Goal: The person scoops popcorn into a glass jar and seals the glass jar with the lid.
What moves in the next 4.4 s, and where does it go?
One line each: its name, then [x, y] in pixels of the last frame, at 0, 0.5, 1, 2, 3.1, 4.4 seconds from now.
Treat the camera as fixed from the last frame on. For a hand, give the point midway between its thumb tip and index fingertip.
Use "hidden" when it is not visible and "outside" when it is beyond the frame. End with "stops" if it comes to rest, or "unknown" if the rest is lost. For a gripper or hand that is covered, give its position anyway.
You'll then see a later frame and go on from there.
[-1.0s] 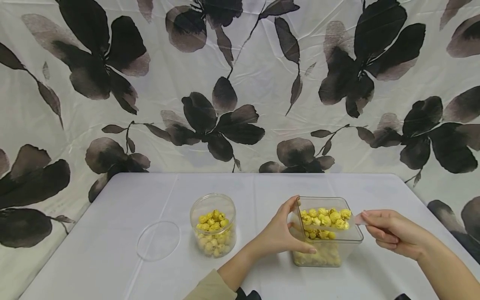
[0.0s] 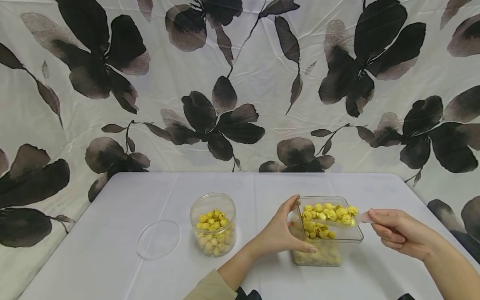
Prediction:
translucent plastic scoop: [337, 217] [339, 214] [343, 213] [342, 209] [334, 196] [280, 184]
left hand: [299, 217] [300, 217] [299, 217] [298, 217] [275, 204] [196, 210]
right hand: [356, 214] [361, 213] [365, 212] [363, 207] [356, 194] [299, 178]

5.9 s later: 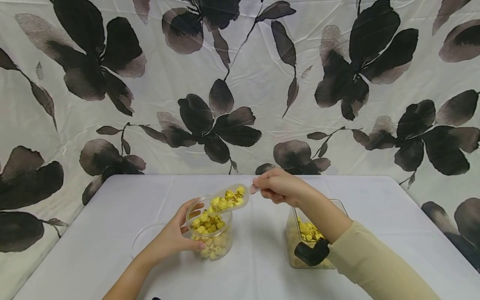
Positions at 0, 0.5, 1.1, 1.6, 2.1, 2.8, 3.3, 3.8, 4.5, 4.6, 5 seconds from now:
translucent plastic scoop: [231, 199] [228, 199] [219, 206] [228, 202] [247, 194] [278, 184] [296, 187] [317, 187] [338, 195] [337, 200] [325, 218]
left hand: [198, 218] [198, 218] [197, 218] [198, 219] [196, 218] [192, 214] [186, 204] [205, 202] [264, 216] [274, 219] [294, 221]
right hand: [245, 187] [240, 187] [229, 196] [243, 191] [270, 187] [297, 183] [318, 186] [337, 188] [357, 190] [355, 193] [328, 208]

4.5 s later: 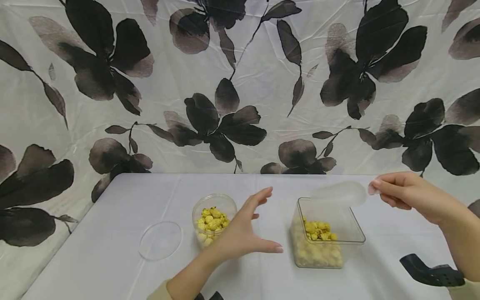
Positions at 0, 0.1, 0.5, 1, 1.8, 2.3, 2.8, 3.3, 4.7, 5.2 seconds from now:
translucent plastic scoop: [343, 194] [342, 199] [331, 217] [320, 229] [314, 230] [320, 230] [321, 231] [329, 229] stops
left hand: [270, 214] [279, 217] [300, 220] stops
right hand: [363, 189] [361, 192] [333, 207] [323, 223] [318, 224] [329, 226] [325, 222] [327, 216] stops

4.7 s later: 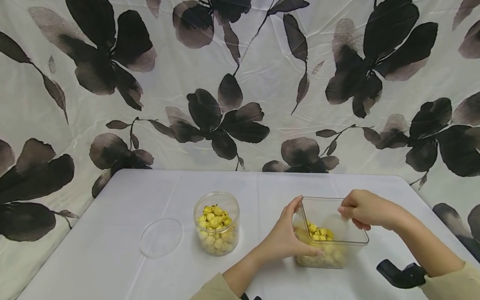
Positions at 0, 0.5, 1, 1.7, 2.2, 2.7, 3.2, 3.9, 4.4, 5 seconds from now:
right hand: [334, 216] [331, 216] [324, 217] [327, 219] [326, 222] [328, 220] [326, 223] [328, 223] [333, 222] [334, 215]

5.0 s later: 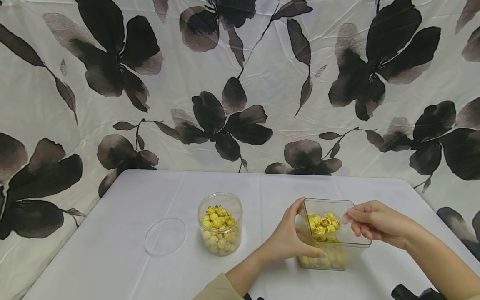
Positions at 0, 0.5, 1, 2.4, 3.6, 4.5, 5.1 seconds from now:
translucent plastic scoop: [329, 225] [332, 228] [334, 226] [336, 219] [335, 218] [337, 219] [341, 227]
right hand: [336, 217] [348, 220] [350, 220] [355, 217] [353, 216] [356, 217] [359, 222]

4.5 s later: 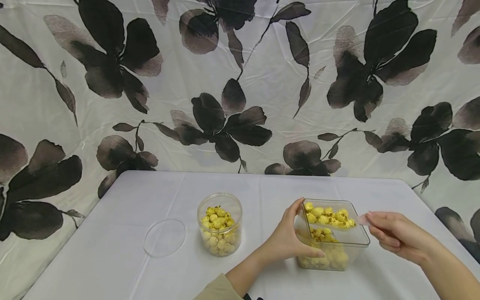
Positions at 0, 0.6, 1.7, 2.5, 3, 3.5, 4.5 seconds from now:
translucent plastic scoop: [336, 219] [340, 227] [333, 215] [341, 223] [341, 232] [341, 229] [342, 222]

